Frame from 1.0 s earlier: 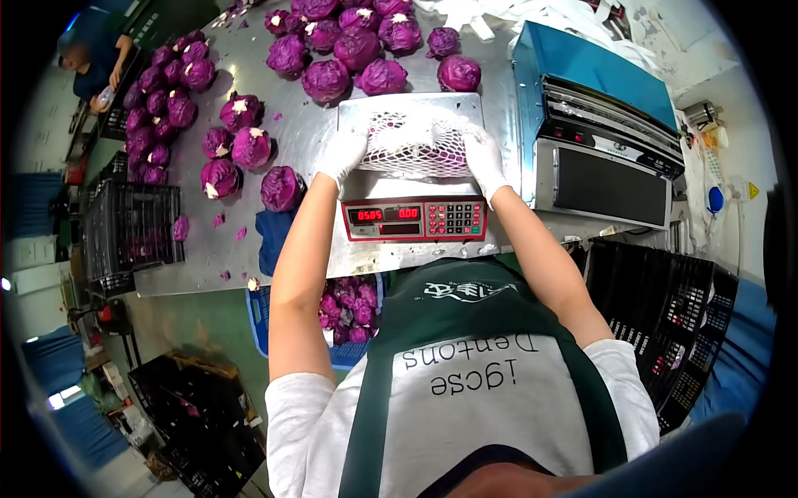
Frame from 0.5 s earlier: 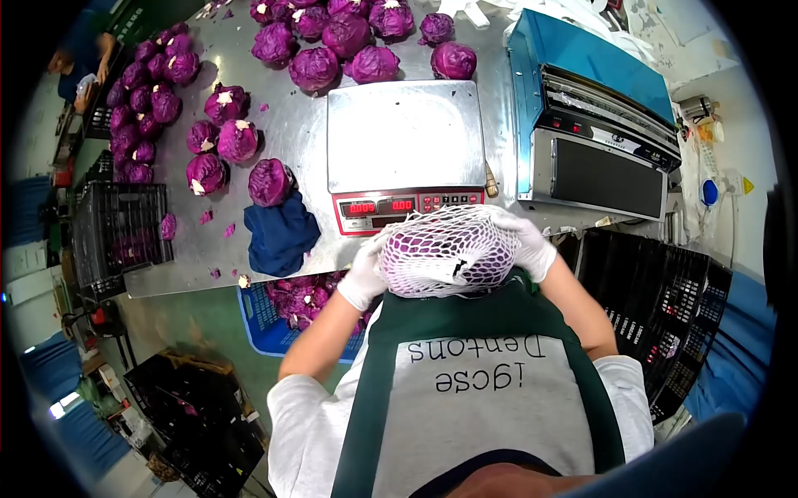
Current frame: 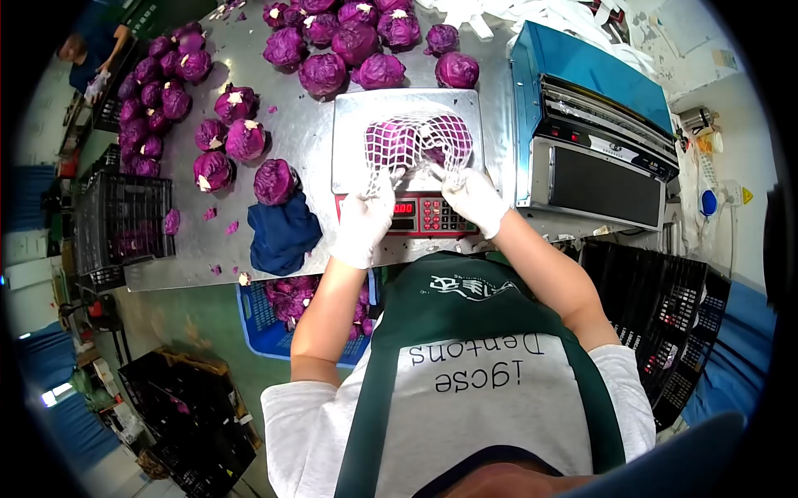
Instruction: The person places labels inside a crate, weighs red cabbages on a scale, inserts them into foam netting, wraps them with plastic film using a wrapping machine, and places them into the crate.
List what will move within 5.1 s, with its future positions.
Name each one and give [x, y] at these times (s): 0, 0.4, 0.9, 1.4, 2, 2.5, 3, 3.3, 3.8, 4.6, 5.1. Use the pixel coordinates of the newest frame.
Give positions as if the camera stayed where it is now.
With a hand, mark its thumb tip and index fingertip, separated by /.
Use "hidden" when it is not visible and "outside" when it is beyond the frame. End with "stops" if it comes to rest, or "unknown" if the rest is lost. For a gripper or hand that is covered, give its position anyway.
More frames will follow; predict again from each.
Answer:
red cabbages in white foam netting: [418, 144] [418, 179] [421, 165] [616, 66] [624, 74] [628, 81] [624, 77] [624, 77] [624, 77] [624, 78] [654, 88]
clear plastic wrapping film: hidden hidden hidden hidden hidden [628, 128] [629, 123] [630, 124] [634, 70] [638, 94] [665, 99]
left hand: [366, 179]/[380, 169] [331, 176]/[338, 165] [399, 143]/[375, 127] [631, 41]/[599, 11] [625, 54]/[608, 41] [634, 69]/[621, 50] [591, 108]/[606, 113] [602, 120]/[601, 118] [603, 45]/[608, 36] [635, 75]/[628, 51] [663, 99]/[656, 75]
right hand: [449, 171]/[444, 173] [469, 173]/[471, 157] [453, 162]/[453, 143] [632, 90]/[629, 85] [653, 83]/[652, 75] [643, 75]/[640, 65] [659, 135]/[654, 134] [666, 151]/[663, 150] [659, 67]/[654, 48] [638, 95]/[638, 59] [684, 119]/[666, 81]

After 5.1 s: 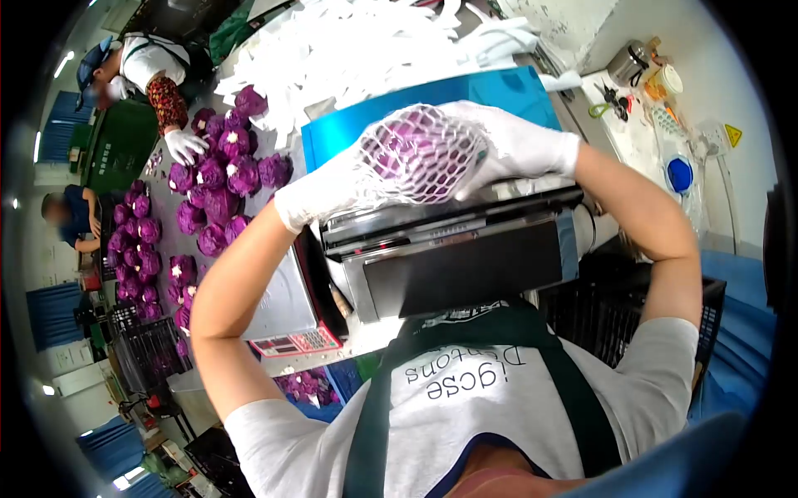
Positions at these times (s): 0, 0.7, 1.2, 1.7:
red cabbages in white foam netting: [418, 153] [446, 312] [448, 334] [464, 333]
clear plastic wrapping film: [426, 171] [451, 317] [449, 334] [467, 323]
left hand: [403, 190]/[413, 125] [365, 310]/[418, 340] [346, 335]/[358, 345] [477, 314]/[488, 316]
right hand: [459, 198]/[426, 128] [526, 301]/[505, 315] [548, 307]/[541, 312] [525, 324]/[521, 320]

